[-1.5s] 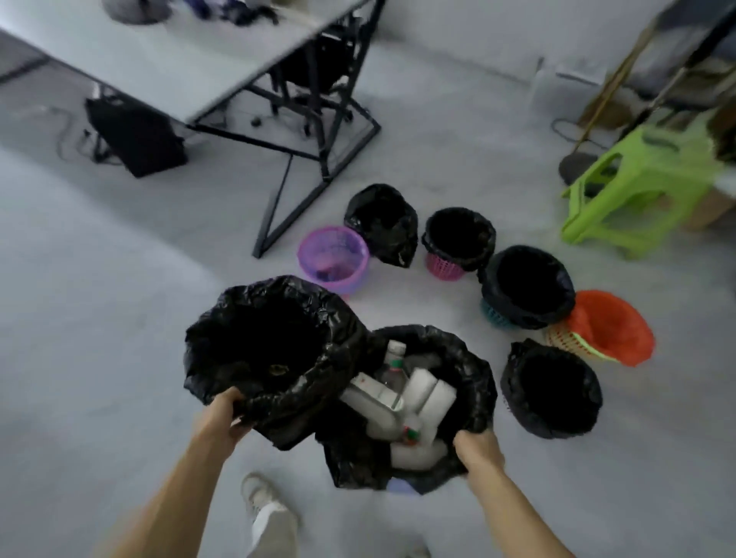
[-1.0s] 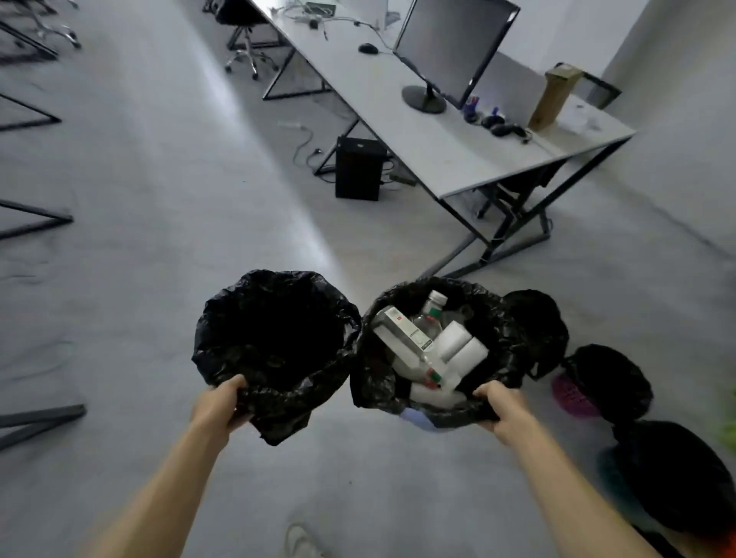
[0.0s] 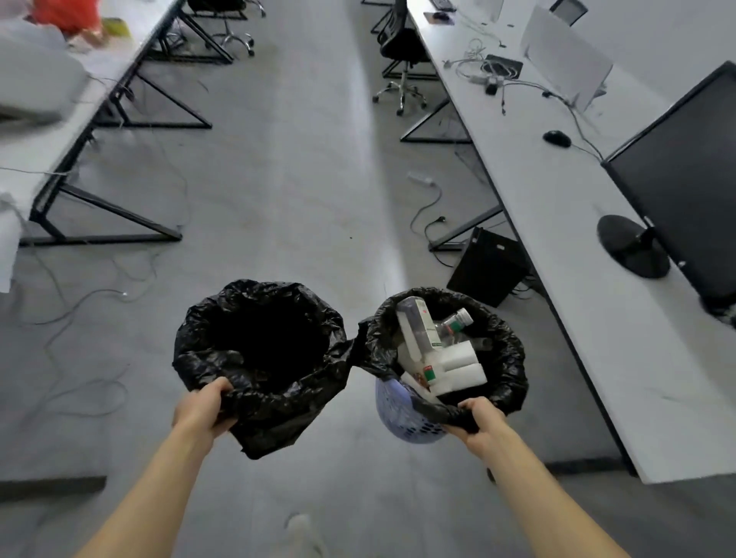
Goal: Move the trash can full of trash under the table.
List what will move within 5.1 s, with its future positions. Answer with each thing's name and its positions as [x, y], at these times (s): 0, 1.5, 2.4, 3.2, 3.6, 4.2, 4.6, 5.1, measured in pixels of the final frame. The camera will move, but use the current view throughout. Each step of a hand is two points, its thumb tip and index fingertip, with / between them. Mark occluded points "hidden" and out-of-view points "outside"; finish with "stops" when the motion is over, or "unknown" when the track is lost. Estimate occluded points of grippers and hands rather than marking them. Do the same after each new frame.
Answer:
lavender trash can with black liner, full of trash: [443, 359] [422, 193] [414, 204] [414, 204] [414, 204] hidden hidden hidden
empty green trash can with black liner: [263, 360] [354, 174] [360, 200] [361, 52] [357, 31] outside outside outside
left hand: [231, 389]/[225, 394] [341, 172]/[339, 177] [347, 195]/[344, 201] [335, 51]/[335, 53] [335, 35]/[335, 37] outside outside outside
right hand: [455, 413]/[459, 408] [419, 213]/[424, 222] [399, 214]/[398, 227] [399, 48]/[403, 59] [382, 31]/[388, 44] outside/[378, 2] outside outside

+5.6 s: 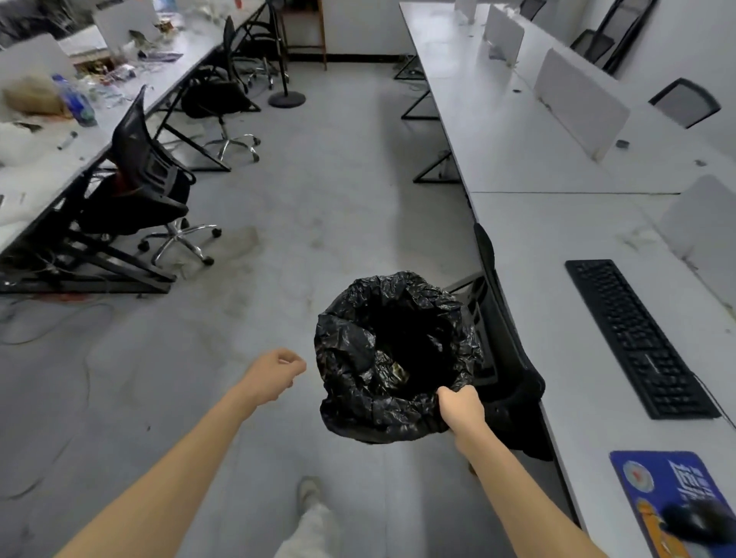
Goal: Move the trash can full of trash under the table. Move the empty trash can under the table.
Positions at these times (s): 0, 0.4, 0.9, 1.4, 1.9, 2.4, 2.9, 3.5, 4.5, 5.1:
empty green trash can with black liner: [397, 357] [388, 281] [388, 227] [394, 205] [414, 242] [416, 283] [421, 263] [408, 187] hidden hidden
left hand: [304, 361]/[304, 364] [338, 249]/[334, 252] [357, 207]/[355, 205] [372, 183]/[370, 185] [452, 169]/[469, 156] [457, 196]/[469, 178] [447, 188]/[468, 172] [404, 178]/[415, 187] [360, 432]/[368, 460] outside
right hand: [444, 392]/[452, 396] [424, 300]/[439, 304] [424, 230]/[438, 253] [413, 224]/[414, 230] [417, 250]/[418, 257] [405, 285]/[406, 294] [415, 262]/[412, 265] [422, 187]/[423, 189] [241, 495]/[250, 514] outside

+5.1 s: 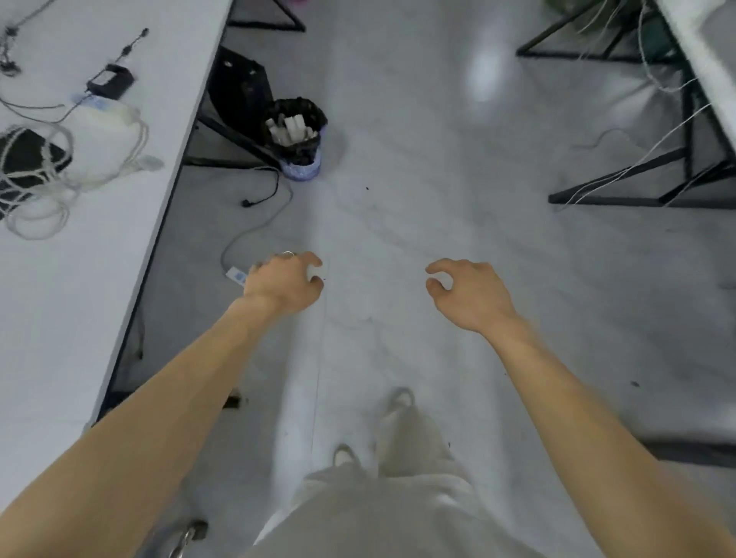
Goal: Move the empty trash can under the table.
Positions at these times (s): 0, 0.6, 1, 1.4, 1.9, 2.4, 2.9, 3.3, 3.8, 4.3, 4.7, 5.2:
left hand: [313, 274]/[317, 258] [336, 60]/[333, 57] outside outside outside outside outside outside outside outside outside outside
right hand: [431, 277]/[426, 267] [423, 35]/[421, 39] outside outside outside outside outside outside outside outside outside outside

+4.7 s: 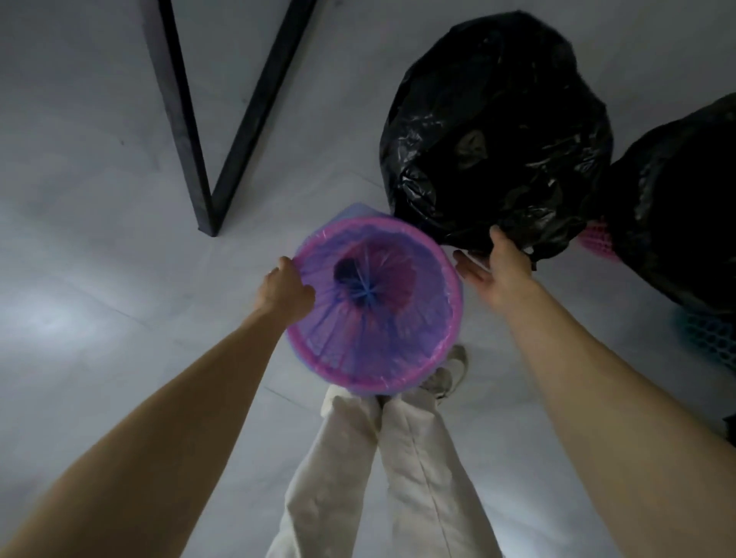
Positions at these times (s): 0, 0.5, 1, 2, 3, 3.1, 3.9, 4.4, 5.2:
pink trash can with blue liner: [374, 303] [254, 331] hidden hidden hidden hidden hidden hidden hidden
empty trash can with loose black liner: [497, 138] [560, 166] hidden hidden hidden hidden hidden hidden hidden
left hand: [301, 288]/[287, 272] [193, 352]/[191, 354] unknown
right hand: [484, 233]/[481, 243] [607, 286]/[645, 288] unknown

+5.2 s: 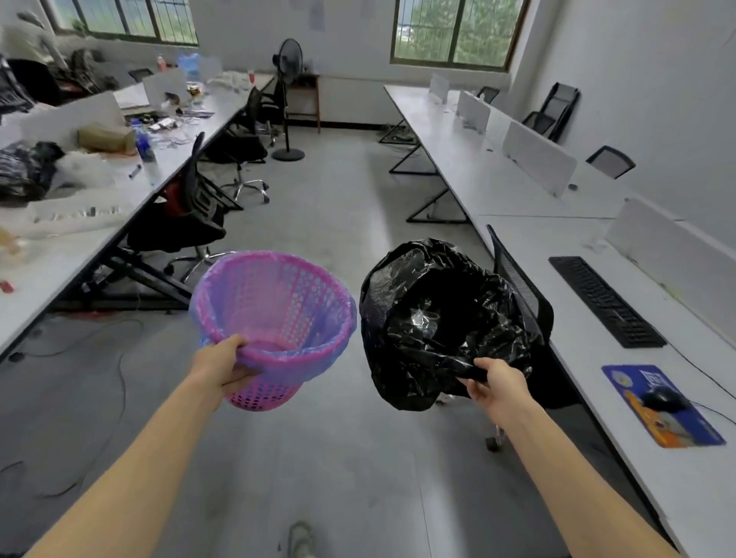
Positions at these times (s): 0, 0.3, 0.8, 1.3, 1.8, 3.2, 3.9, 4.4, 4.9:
pink trash can with blue liner: [274, 326] [280, 249] [311, 195] [333, 167] [346, 136] [367, 155] [360, 185] [367, 150] [367, 105]
empty trash can with loose black liner: [446, 324] [419, 259] [408, 211] [404, 170] [406, 141] [398, 169] [399, 196] [408, 262] [408, 262]
left hand: [249, 345]/[244, 343] [263, 260]/[261, 262] [296, 199]/[294, 200] [322, 168]/[321, 171] [337, 138]/[336, 139] [360, 156]/[360, 156] [354, 185]/[353, 187] [360, 150]/[360, 152] [358, 109]/[358, 108]
right hand: [474, 368]/[474, 366] [439, 289]/[439, 288] [419, 227]/[420, 230] [410, 181]/[411, 185] [409, 152]/[410, 154] [399, 171]/[399, 174] [396, 202]/[398, 206] [383, 157]/[384, 156] [379, 107]/[380, 113]

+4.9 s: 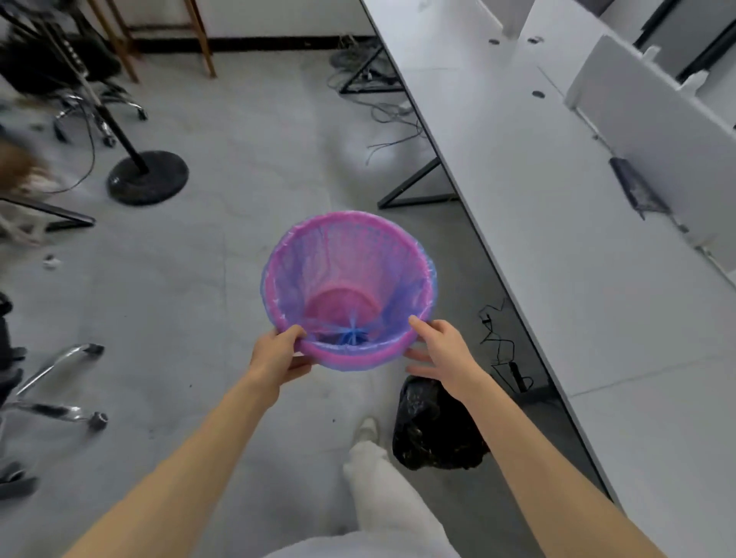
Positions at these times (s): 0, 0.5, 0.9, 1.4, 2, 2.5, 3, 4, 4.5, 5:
pink trash can with blue liner: [348, 290] [313, 130] [277, 80] [286, 12] outside outside outside [320, 30] [321, 46] outside
left hand: [304, 335]/[305, 332] [274, 171]/[274, 173] [240, 102]/[237, 111] [242, 6]/[243, 13] outside outside outside outside outside outside
right hand: [409, 318]/[414, 327] [364, 179]/[368, 168] [326, 107]/[326, 99] [324, 42]/[327, 38] outside outside outside [316, 46]/[320, 50] [310, 56]/[317, 67] outside

